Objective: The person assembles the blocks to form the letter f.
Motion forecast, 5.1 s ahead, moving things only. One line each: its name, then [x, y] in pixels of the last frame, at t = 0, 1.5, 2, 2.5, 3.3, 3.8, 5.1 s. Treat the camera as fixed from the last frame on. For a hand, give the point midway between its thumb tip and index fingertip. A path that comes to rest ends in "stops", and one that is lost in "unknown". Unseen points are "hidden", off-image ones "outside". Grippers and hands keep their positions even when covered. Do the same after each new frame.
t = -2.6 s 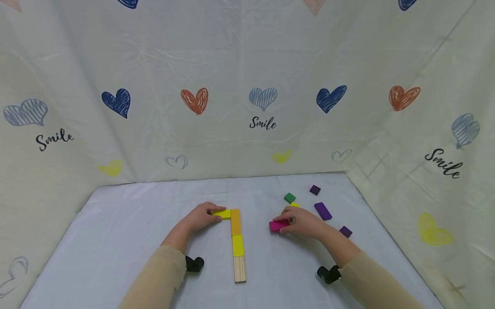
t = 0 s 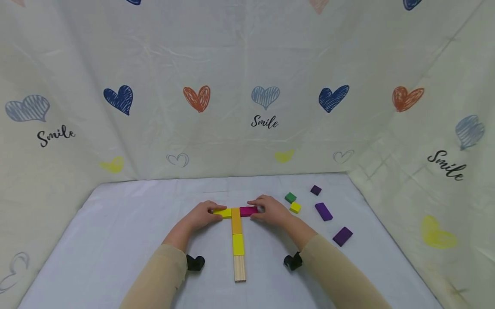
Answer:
dark purple rectangular block: [343, 236] [343, 236] [342, 236] [340, 233] [336, 223] [315, 211] [238, 195]
right hand: [255, 212] [343, 226] [348, 233] [344, 230] [342, 219] [322, 207] [242, 191]

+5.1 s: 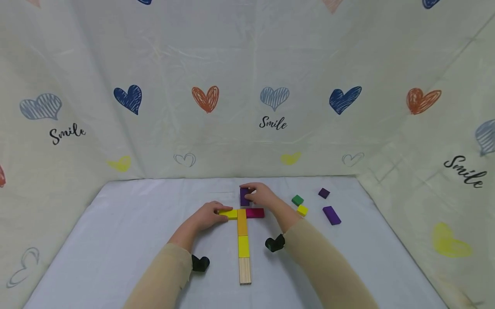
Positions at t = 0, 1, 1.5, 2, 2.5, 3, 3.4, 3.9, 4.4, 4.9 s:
right hand: [249, 192] [245, 196] [246, 197] [246, 199] [246, 195] [262, 193] [287, 195] [320, 199] [336, 209] [338, 214]

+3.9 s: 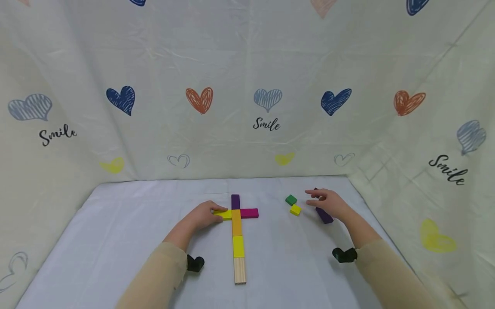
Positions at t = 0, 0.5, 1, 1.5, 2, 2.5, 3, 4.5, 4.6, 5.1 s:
bright purple rectangular block: [325, 215] [325, 215] [324, 216] [328, 217] [325, 214] [316, 204] [296, 197] [241, 186] stops
right hand: [313, 198] [328, 208] [330, 213] [333, 212] [332, 207] [323, 196] [306, 189] [250, 179] [250, 179] [247, 182]

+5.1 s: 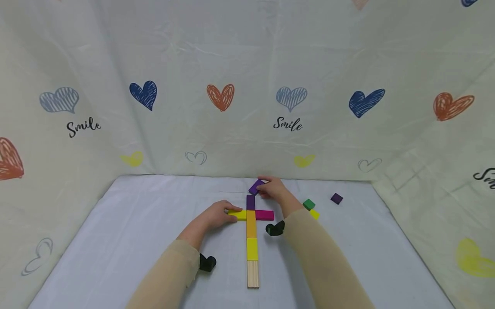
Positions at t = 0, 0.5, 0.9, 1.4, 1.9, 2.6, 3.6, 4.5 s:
small green square block: [309, 204] [309, 204] [309, 204] [309, 204] [309, 204] [309, 204] [308, 203] [293, 192]
right hand: [264, 182] [263, 184] [263, 185] [264, 184] [272, 184] [312, 195] [315, 203] [299, 193]

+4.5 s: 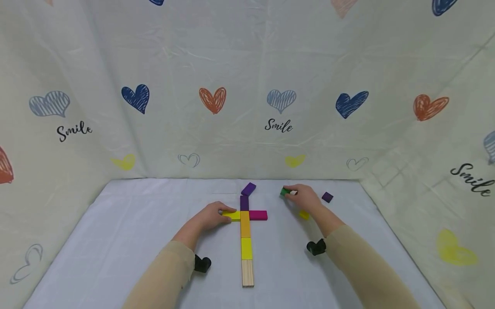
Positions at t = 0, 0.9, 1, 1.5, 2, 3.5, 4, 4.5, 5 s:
small green square block: [285, 192] [263, 185] [263, 184] [261, 183] stops
right hand: [291, 193] [270, 185] [270, 184] [268, 183] [267, 183] [286, 187] [309, 201] [312, 212] [311, 215]

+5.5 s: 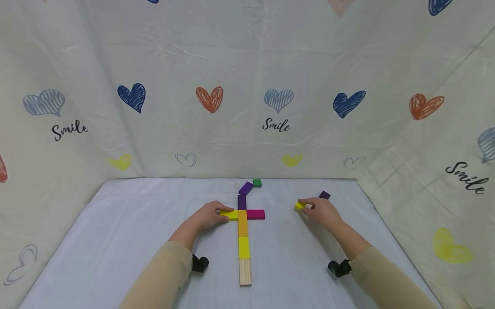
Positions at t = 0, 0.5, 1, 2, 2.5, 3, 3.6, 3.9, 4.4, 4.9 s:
small yellow square block: [299, 206] [289, 197] [277, 187] [272, 185] [271, 186] [270, 186] [267, 185] stops
right hand: [306, 207] [296, 199] [284, 189] [277, 185] [277, 186] [277, 187] [274, 187] [273, 187] [273, 186] [282, 184]

